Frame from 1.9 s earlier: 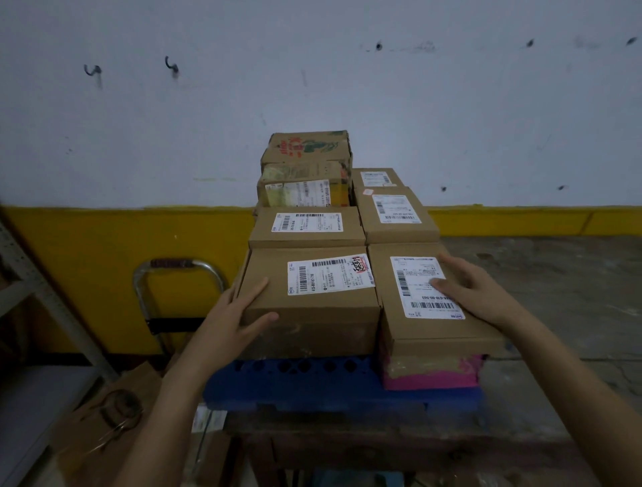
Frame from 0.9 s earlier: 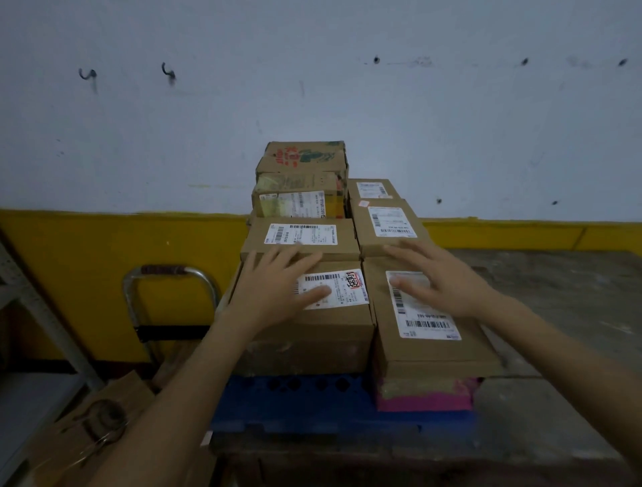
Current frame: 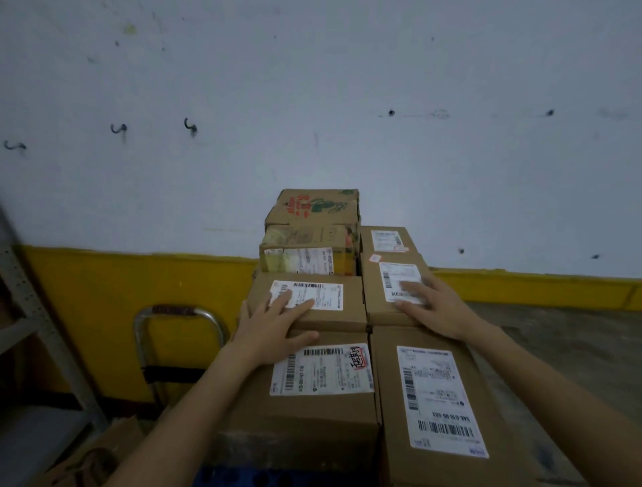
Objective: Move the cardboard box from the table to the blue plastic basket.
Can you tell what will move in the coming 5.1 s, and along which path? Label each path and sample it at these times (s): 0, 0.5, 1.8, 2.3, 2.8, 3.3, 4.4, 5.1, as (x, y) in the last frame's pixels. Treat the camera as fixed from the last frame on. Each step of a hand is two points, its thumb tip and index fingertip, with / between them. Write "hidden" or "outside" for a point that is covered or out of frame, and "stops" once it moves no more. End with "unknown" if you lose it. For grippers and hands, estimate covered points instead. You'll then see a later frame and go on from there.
left hand: (318, 331)/(311, 296) (302, 253)/(297, 225) (308, 255)/(297, 225) (311, 260)/(297, 218) (354, 330)/(369, 297) (355, 330)/(367, 297) (349, 425)/(356, 367) (331, 394)/(319, 333)
right hand: (397, 298)/(401, 279) (354, 242)/(365, 221) (394, 249)/(404, 246) (395, 245)/(406, 236) (386, 263)/(393, 250) (386, 265)/(393, 249) (407, 365)/(420, 335) (411, 359)/(423, 318)

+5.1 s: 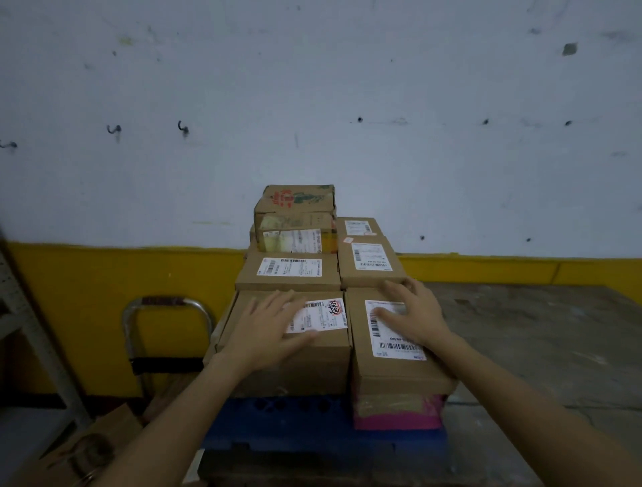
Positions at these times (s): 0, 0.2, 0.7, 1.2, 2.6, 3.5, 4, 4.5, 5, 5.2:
left hand: (314, 328)/(305, 291) (271, 307)/(240, 272) (273, 307)/(253, 273) (267, 308)/(247, 278) (263, 298)/(240, 273) (249, 222)/(242, 219) (249, 202)/(255, 210) (256, 203)/(261, 219) (256, 203)/(257, 217) (258, 191)/(255, 195)
right hand: (374, 307)/(384, 278) (378, 297)/(391, 268) (372, 298)/(384, 269) (383, 305)/(398, 273) (377, 296)/(389, 272) (306, 219)/(322, 203) (322, 201)/(333, 199) (368, 235)/(375, 242) (369, 233)/(380, 236) (357, 220)/(370, 211)

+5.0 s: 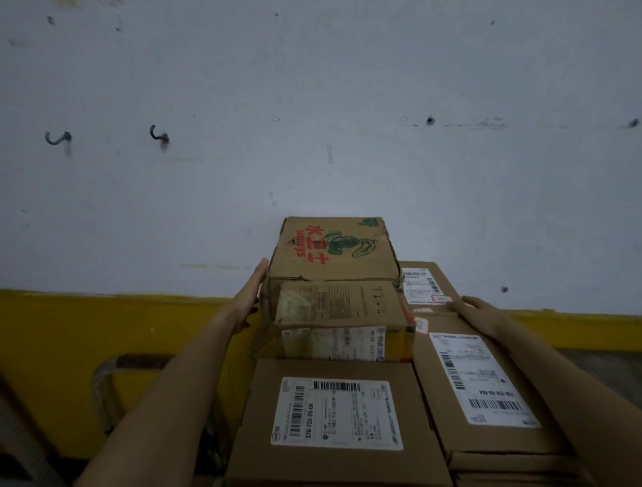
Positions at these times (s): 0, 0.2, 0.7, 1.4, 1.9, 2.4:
left hand: (268, 256)/(270, 269) (272, 240)/(267, 239) (356, 327)/(352, 283) (375, 457)/(372, 371) outside outside
right hand: (444, 299)/(456, 298) (433, 285)/(448, 265) (366, 294)/(368, 274) (433, 441)/(417, 367) outside outside

